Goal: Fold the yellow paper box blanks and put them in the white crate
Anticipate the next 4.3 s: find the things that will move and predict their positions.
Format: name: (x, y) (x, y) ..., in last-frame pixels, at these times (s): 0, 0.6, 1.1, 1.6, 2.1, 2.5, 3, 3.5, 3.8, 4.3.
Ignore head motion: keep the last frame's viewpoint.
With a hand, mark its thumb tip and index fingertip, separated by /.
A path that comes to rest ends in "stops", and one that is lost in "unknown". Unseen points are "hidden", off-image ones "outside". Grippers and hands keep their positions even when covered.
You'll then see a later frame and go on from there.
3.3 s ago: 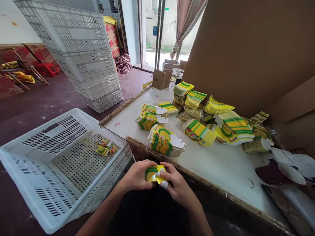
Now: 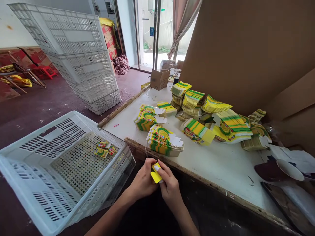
yellow paper box: (156, 173) (155, 174) (105, 148) (96, 155) stops
yellow paper box: (164, 135) (164, 135) (162, 132) (144, 151) (149, 163) (154, 171) (160, 180) (161, 180) (158, 179) (155, 173)
left hand: (156, 178)/(158, 164) (157, 180)/(157, 167) (122, 150)/(103, 139) (141, 159)/(144, 148) unknown
right hand: (160, 176)/(154, 165) (158, 179)/(155, 176) (168, 141)/(167, 135) (155, 159)/(156, 152) (149, 173)/(152, 167) (160, 174)/(155, 176) (160, 172)/(153, 162) (163, 174)/(157, 160) (156, 182)/(156, 162) (159, 177)/(155, 167)

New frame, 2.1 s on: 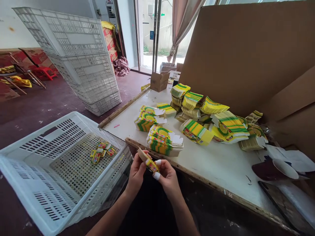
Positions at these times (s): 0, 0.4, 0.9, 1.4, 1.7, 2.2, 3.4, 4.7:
yellow paper box: (149, 162) (154, 170) (160, 179) (161, 179) (158, 178) (155, 172) hidden hidden
right hand: (149, 172)/(152, 167) (160, 173)/(154, 176) (159, 171)/(153, 162) (163, 173)/(156, 160) (156, 181)/(156, 162) (159, 176)/(155, 167) (167, 142)/(165, 135) (168, 147)/(166, 141)

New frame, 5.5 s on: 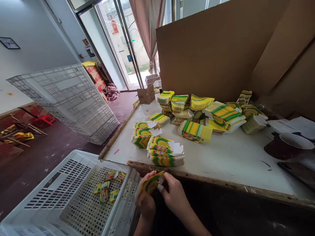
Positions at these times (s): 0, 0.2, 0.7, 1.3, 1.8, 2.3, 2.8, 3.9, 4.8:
yellow paper box: (151, 183) (155, 182) (147, 181) (155, 180) (165, 194) (170, 198) (165, 196) (161, 188) hidden
yellow paper box: (164, 145) (164, 145) (164, 145) (164, 145) (164, 145) (164, 145) (164, 145) (164, 145) (143, 178)
left hand: (139, 187)/(147, 174) (145, 192)/(150, 178) (134, 182)/(146, 171) (152, 179)/(153, 176) (172, 214)/(168, 182) (174, 209)/(170, 188) (170, 202)/(166, 183) (163, 200)/(159, 184) (138, 181)/(144, 169)
right hand: (162, 186)/(161, 186) (160, 187)/(163, 187) (155, 200)/(157, 188) (162, 186)/(162, 187) (167, 198)/(160, 194) (168, 192)/(159, 180) (164, 199)/(157, 183) (164, 197)/(157, 186) (161, 181)/(156, 174)

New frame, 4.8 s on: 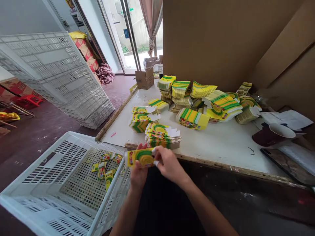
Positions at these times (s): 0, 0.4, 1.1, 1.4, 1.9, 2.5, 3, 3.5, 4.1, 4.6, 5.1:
yellow paper box: (142, 158) (140, 163) (151, 163) (153, 160) (154, 168) (165, 176) (156, 171) (156, 172) (114, 158) (115, 168) (115, 168)
left hand: (137, 160)/(142, 150) (127, 167)/(138, 155) (148, 161)/(150, 157) (148, 162)/(151, 166) (141, 163)/(144, 154) (167, 186)/(163, 163) (161, 178)/(158, 160) (154, 180)/(156, 167) (122, 160)/(107, 151) (149, 166)/(148, 159) (158, 169)/(157, 161)
right hand: (159, 161)/(154, 155) (146, 178)/(147, 167) (156, 172)/(152, 167) (155, 167)/(156, 167) (164, 169)/(158, 170) (160, 169)/(155, 159) (157, 176)/(150, 162) (161, 180)/(155, 177) (162, 144)/(158, 131) (165, 140)/(159, 132) (166, 142)/(163, 131)

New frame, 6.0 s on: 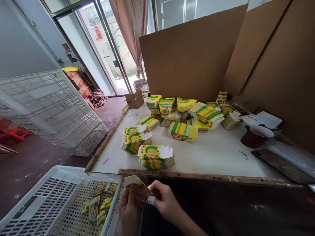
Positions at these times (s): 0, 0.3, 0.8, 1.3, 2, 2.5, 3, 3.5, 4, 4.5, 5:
yellow paper box: (138, 190) (148, 200) (160, 197) (159, 201) (155, 195) (155, 196) (151, 194) (106, 199) hidden hidden hidden
yellow paper box: (155, 152) (155, 152) (155, 152) (155, 152) (155, 152) (155, 152) (155, 152) (153, 151) (135, 181) (142, 185) (154, 203)
left hand: (134, 188)/(138, 186) (130, 203)/(139, 178) (160, 207)/(156, 182) (162, 207)/(157, 187) (161, 207)/(157, 190) (153, 204)/(154, 189) (153, 202)/(149, 189) (116, 198)/(110, 193) (133, 193)/(137, 177) (134, 189)/(137, 182) (158, 225)/(154, 188)
right hand: (144, 200)/(151, 197) (158, 192)/(155, 200) (158, 192)/(152, 179) (158, 200)/(152, 178) (152, 214)/(150, 183) (160, 200)/(153, 186) (156, 202)/(151, 185) (158, 156)/(155, 153) (147, 188)/(144, 175) (143, 198)/(147, 191) (156, 201)/(152, 208)

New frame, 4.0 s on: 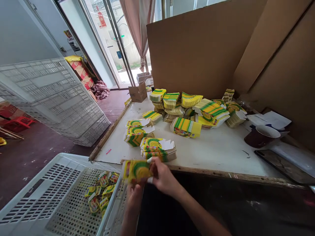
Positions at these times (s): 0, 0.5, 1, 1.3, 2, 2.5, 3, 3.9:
yellow paper box: (138, 171) (144, 176) (155, 192) (155, 189) (158, 188) (157, 192) (108, 186) (104, 191)
left hand: (136, 182)/(139, 168) (137, 178)/(139, 172) (158, 212)/(155, 179) (161, 199)/(152, 176) (156, 199)/(152, 180) (157, 201)/(157, 184) (114, 190)/(103, 183) (111, 189)/(93, 183)
right hand: (149, 179)/(147, 166) (145, 187)/(149, 181) (157, 191)/(152, 196) (158, 184)/(156, 165) (159, 187)/(149, 177) (162, 203)/(156, 196) (154, 156)/(150, 145) (155, 150)/(152, 141)

